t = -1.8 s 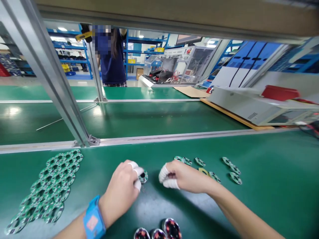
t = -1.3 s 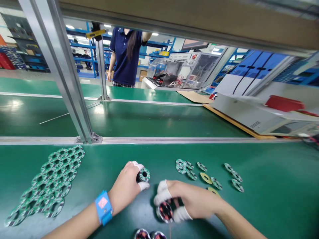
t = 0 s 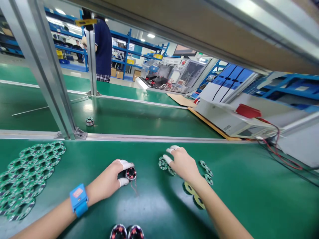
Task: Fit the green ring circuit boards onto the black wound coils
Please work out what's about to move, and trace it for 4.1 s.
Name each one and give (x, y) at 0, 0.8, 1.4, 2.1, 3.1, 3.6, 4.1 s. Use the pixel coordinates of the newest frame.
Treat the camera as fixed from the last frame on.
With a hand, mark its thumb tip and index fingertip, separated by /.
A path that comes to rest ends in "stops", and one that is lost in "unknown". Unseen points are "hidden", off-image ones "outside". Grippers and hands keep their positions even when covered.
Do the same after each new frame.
black wound coil: (131, 173) (132, 172) (130, 173) (131, 172) (132, 173) (111, 124) (129, 166)
green ring circuit board: (163, 160) (138, 164) (131, 171) (133, 170) (134, 171) (111, 122) (131, 164)
left hand: (128, 179)/(135, 166) (135, 166)/(134, 174) (133, 180)/(126, 174) (133, 177)/(126, 175) (126, 182)/(134, 179) (115, 130)/(115, 129) (136, 171)/(135, 161)
right hand: (165, 155)/(163, 154) (139, 171)/(138, 160) (134, 176)/(129, 166) (134, 177)/(129, 172) (146, 183)/(138, 181) (143, 230)/(124, 233) (143, 157)/(140, 157)

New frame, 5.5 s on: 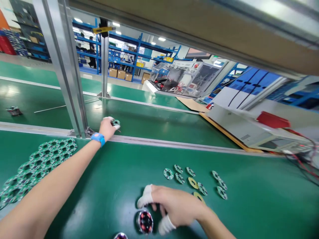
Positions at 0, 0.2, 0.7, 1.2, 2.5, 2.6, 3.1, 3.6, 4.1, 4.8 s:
black wound coil: (115, 125) (108, 124) (101, 124) stops
green ring circuit board: (116, 122) (109, 122) (101, 121) stops
black wound coil: (145, 221) (146, 221) (141, 177) (139, 175) (137, 174) (136, 174) (137, 174) (138, 174) (139, 176) (136, 175)
green ring circuit board: (168, 174) (168, 174) (168, 174) (168, 174) (145, 168) (141, 173) (154, 166) (153, 166) (152, 167) (142, 174)
left hand: (119, 128)/(117, 126) (114, 126)/(111, 118) (141, 187)/(146, 162) (138, 183)/(142, 178) (140, 184)/(134, 175) (140, 183)/(133, 176) (136, 167)/(136, 170) (134, 168)/(136, 174) (136, 166)/(137, 170) (140, 185)/(135, 176)
right hand: (155, 231)/(140, 213) (148, 237)/(133, 217) (143, 184)/(137, 171) (138, 199)/(134, 197) (145, 174)/(141, 167) (142, 179)/(137, 170) (149, 168)/(146, 164) (142, 171)/(142, 175) (149, 169)/(147, 165) (144, 180)/(141, 169)

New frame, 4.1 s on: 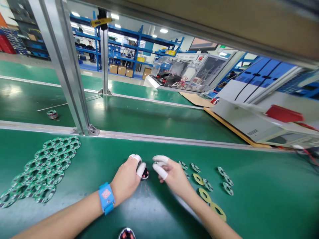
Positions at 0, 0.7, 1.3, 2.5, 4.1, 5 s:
black wound coil: (144, 173) (141, 171) (144, 170) (157, 173) (119, 120) (59, 114)
green ring circuit board: (157, 164) (146, 170) (146, 169) (156, 171) (119, 117) (58, 111)
black wound coil: (127, 234) (127, 234) (127, 234) (127, 234) (151, 185) (142, 178)
left hand: (141, 163)/(141, 167) (144, 181)/(139, 173) (144, 179)/(139, 174) (136, 177)/(143, 183) (121, 119)/(119, 115) (143, 189)/(147, 167)
right hand: (154, 165)/(151, 161) (149, 177)/(145, 166) (147, 176)/(143, 167) (148, 177)/(143, 166) (152, 201)/(146, 182) (148, 183)/(143, 176)

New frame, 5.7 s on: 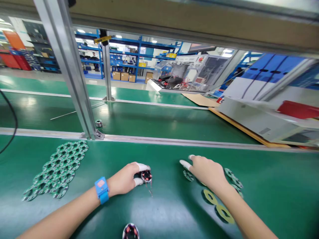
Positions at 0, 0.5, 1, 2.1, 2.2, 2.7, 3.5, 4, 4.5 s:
green ring circuit board: hidden hidden (148, 162) (147, 174) (148, 173) (157, 167) (157, 168) (157, 169) (155, 170)

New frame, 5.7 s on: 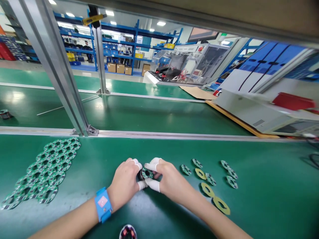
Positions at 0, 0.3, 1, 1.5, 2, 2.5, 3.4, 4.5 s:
black wound coil: (144, 175) (144, 175) (149, 175) (148, 175) (145, 174) (145, 175) (149, 174) (115, 122)
green ring circuit board: (147, 173) (146, 173) (149, 172) (149, 172) (146, 173) (146, 173) (149, 172) (116, 119)
black wound coil: (128, 232) (128, 232) (128, 232) (128, 232) (128, 232) (128, 232) (128, 232) (138, 232)
left hand: (144, 181)/(139, 178) (145, 181)/(140, 176) (144, 180)/(145, 183) (143, 184)/(147, 187) (146, 183)/(142, 176) (144, 180)/(143, 178) (140, 187)/(147, 189) (121, 116)/(120, 120)
right hand: (148, 181)/(146, 179) (147, 181)/(142, 173) (151, 180)/(143, 169) (152, 180)/(142, 170) (148, 180)/(143, 170) (147, 180)/(144, 172) (153, 180)/(145, 168) outside

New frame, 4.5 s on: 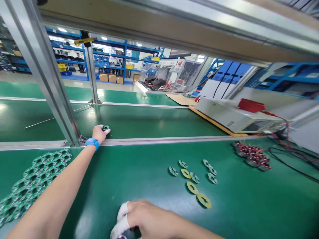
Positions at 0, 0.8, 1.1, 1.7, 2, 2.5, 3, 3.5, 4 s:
black wound coil: (106, 130) (92, 133) stops
green ring circuit board: (106, 127) (92, 130) stops
black wound coil: (130, 234) (135, 182) (133, 178) (134, 178) (135, 179) (134, 179) (136, 180) stops
green ring circuit board: (173, 171) (173, 171) (173, 171) (173, 171) (173, 171) (173, 171) (173, 171) (173, 171) (166, 164)
left hand: (112, 124)/(111, 128) (135, 188)/(140, 179) (135, 186)/(135, 179) (138, 189)/(134, 180) (138, 188)/(133, 180) (131, 189)/(134, 179) (132, 173)/(133, 179) (133, 174)/(134, 180) (131, 165)/(133, 166)
right hand: outside (133, 190)/(132, 181) (137, 202)/(136, 205) (140, 182)/(145, 189) (145, 182)/(144, 189) (163, 165)/(161, 166) (137, 175)/(137, 176) (141, 175)/(139, 177) (167, 170)/(160, 165)

